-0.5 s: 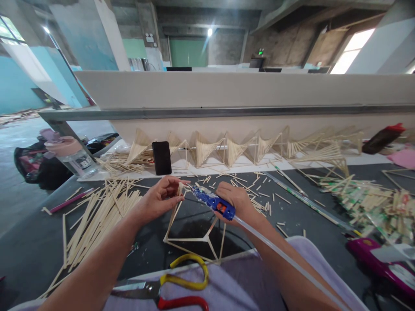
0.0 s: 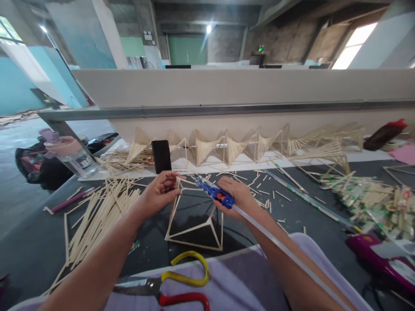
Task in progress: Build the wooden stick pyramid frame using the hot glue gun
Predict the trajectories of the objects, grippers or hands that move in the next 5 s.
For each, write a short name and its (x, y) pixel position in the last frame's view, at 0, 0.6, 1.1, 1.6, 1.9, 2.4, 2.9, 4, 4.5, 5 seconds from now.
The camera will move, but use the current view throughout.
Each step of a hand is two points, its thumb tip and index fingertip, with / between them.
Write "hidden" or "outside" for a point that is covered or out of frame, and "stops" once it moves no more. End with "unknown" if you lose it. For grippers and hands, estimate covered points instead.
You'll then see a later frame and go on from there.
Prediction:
blue hot glue gun: (217, 194) (208, 200) (211, 204) (211, 225) (207, 227) (207, 222) (213, 202) (219, 162) (211, 182) (209, 182)
wooden stick pyramid frame: (196, 218) (191, 209) (194, 208) (191, 201) (192, 201) (193, 201) (194, 200) (200, 199) (204, 212) (203, 212)
left hand: (181, 191)/(180, 177) (172, 189)/(168, 181) (185, 222)/(184, 227) (188, 218)/(189, 221) (189, 217)/(188, 221) (188, 217)/(187, 221) (187, 218)/(185, 222) (181, 188)/(175, 182) (181, 194)/(182, 184) (181, 195)/(182, 185)
right hand: (217, 201)/(219, 197) (202, 209)/(208, 214) (205, 213)/(216, 219) (215, 235)/(215, 231) (212, 238)/(211, 232) (211, 231)/(216, 233) (211, 215)/(218, 215) (210, 173)/(213, 174) (210, 189)/(213, 190) (209, 189)/(213, 190)

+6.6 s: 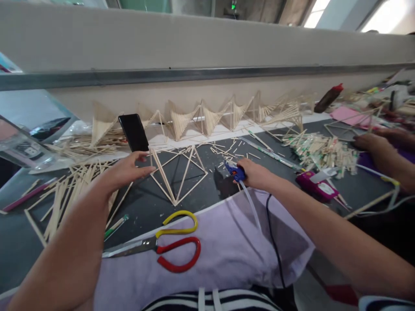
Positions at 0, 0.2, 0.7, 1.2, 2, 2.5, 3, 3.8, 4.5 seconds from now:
blue hot glue gun: (235, 172) (235, 171) (218, 168) (225, 166) stops
thin wooden stick: hidden hidden hidden hidden (132, 172) (131, 202) (193, 172) (158, 164) (162, 174)
left hand: (155, 165)/(147, 154) (149, 163)/(143, 152) (121, 167)/(121, 161) (122, 190)/(118, 192) (124, 157)/(124, 146) (190, 214)/(196, 207) (108, 193)/(126, 173) (167, 175)/(163, 174) (164, 162)/(159, 163)
right hand: (234, 182)/(236, 170) (236, 181)/(237, 169) (230, 174)/(225, 164) (223, 155)/(223, 155) (157, 206)/(128, 190) (183, 167)/(155, 179) (189, 151)/(193, 172) (164, 194)/(167, 199) (182, 199)/(180, 191)

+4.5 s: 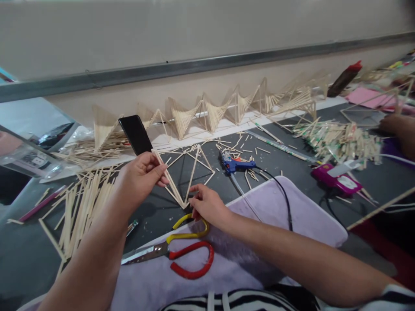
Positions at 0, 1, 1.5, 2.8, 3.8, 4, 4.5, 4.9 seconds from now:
left hand: (169, 167)/(164, 167) (170, 165)/(167, 167) (170, 165)/(167, 167) (159, 155)/(160, 150) (159, 157)/(161, 152) (157, 158)/(157, 152) (174, 182)/(172, 184) (176, 180)/(175, 184)
right hand: (191, 202)/(188, 194) (186, 205)/(185, 204) (185, 195)/(182, 192) (180, 191)/(178, 192) (180, 191)/(178, 192) (181, 194)/(178, 193) (180, 194)/(178, 194) (183, 192)/(181, 185)

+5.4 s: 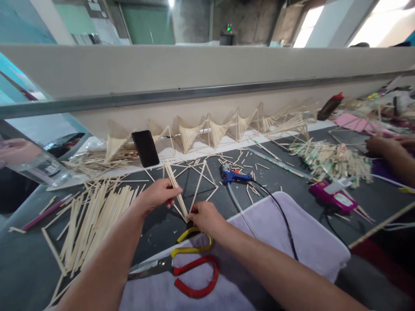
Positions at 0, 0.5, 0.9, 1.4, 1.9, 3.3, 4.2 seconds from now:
thin wooden stick: (178, 191) (178, 191) (177, 190) (176, 189) (175, 189) (173, 188) (171, 171)
left hand: (184, 190)/(180, 194) (182, 182)/(182, 183) (179, 178)/(177, 182) (177, 172)/(177, 176) (174, 174)/(176, 176) (174, 174)/(175, 181) (174, 177)/(171, 179)
right hand: (188, 216)/(189, 218) (189, 216)/(190, 217) (189, 216)/(190, 216) (190, 215)/(190, 216) (189, 215)/(190, 216) (168, 159)/(167, 162) (175, 173)/(169, 173)

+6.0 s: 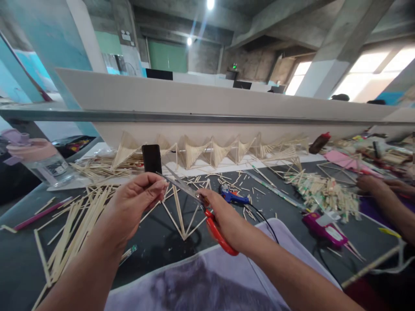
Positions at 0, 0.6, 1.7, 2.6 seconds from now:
scissors with red and yellow handles: (203, 203) (199, 202) (205, 213) (209, 216)
thin wooden stick: (163, 183) (174, 188) (183, 201) (187, 204)
left hand: (166, 185)/(163, 186) (175, 191)/(173, 187) (185, 202)/(183, 205) (191, 203)/(189, 208)
right hand: (205, 213)/(194, 197) (209, 217)/(195, 197) (215, 225)/(202, 212) (218, 229)/(206, 216)

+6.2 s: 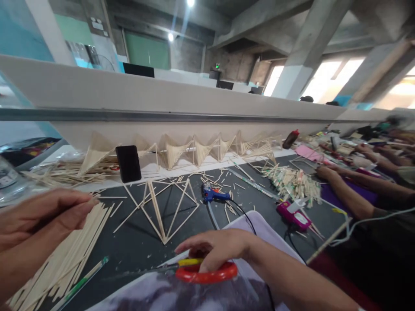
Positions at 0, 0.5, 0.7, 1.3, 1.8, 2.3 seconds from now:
scissors with red and yellow handles: (180, 266) (228, 160) (204, 180) (190, 182) (189, 190) (187, 190)
thin wooden stick: hidden (144, 173) (157, 175) (161, 175) stops
right hand: (203, 284)/(176, 253) (223, 185)/(208, 165) (205, 191)/(192, 172) (203, 189)/(184, 176) (195, 201)/(177, 185) (195, 201)/(179, 195)

